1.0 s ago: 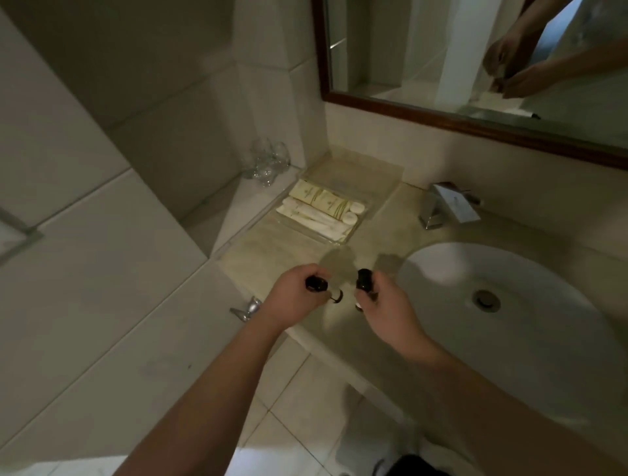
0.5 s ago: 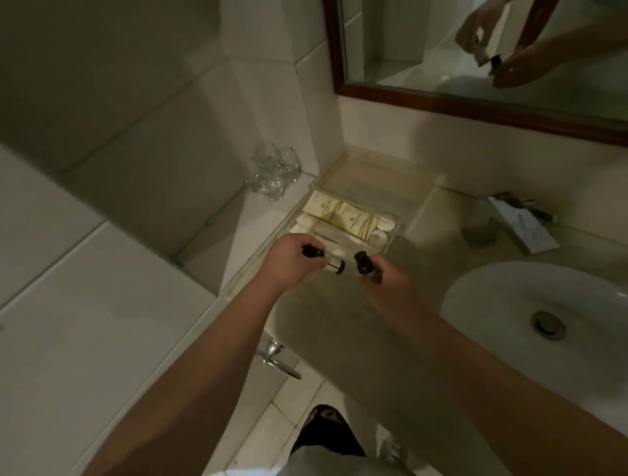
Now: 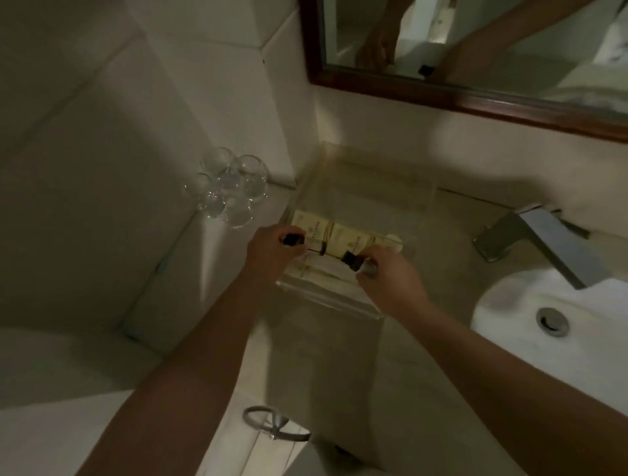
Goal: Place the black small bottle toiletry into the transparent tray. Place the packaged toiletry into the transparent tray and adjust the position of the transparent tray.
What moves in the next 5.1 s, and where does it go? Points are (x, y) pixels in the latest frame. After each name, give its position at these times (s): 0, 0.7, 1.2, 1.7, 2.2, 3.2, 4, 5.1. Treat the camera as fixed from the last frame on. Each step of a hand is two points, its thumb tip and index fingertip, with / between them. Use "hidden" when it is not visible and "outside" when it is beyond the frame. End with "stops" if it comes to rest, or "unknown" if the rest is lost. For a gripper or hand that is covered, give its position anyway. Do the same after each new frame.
small black bottle with pale label: (364, 265) (342, 256) (347, 258) stops
toiletry in clear and white packet: hidden hidden hidden outside outside outside outside (341, 263)
left hand: (312, 249)/(307, 232) (299, 247)/(304, 233) (302, 249)/(305, 227) (515, 358)/(514, 331) outside outside outside (309, 244)/(303, 241)
right hand: (365, 270)/(357, 259) (339, 251)/(340, 243) (360, 268)/(363, 254) (591, 430)/(611, 409) outside outside outside (375, 269)/(373, 273)

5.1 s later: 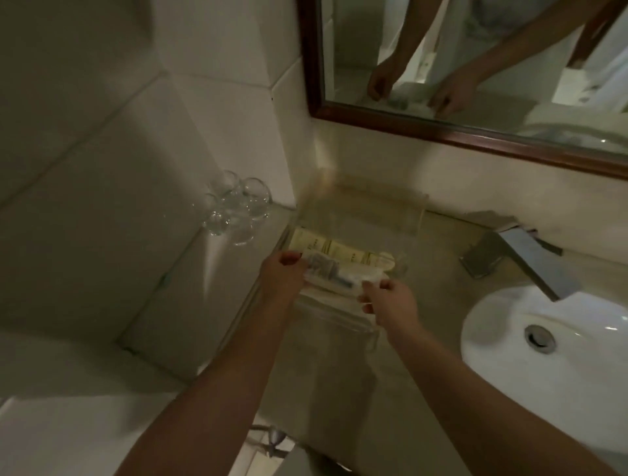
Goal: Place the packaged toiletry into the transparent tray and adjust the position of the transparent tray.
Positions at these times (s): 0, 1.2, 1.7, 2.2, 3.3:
toiletry in clear and white packet: (338, 274) (321, 224) (313, 212) stops
transparent tray: (339, 279) (339, 279) (334, 278) (343, 258) (357, 219)
left hand: (308, 260)/(303, 257) (284, 247)/(280, 243) (278, 289)/(280, 287) (296, 278)/(281, 260) (314, 237)/(297, 232)
right hand: (369, 283)/(367, 287) (369, 257)/(370, 265) (377, 309)/(384, 313) (364, 300)/(390, 292) (384, 256)/(401, 260)

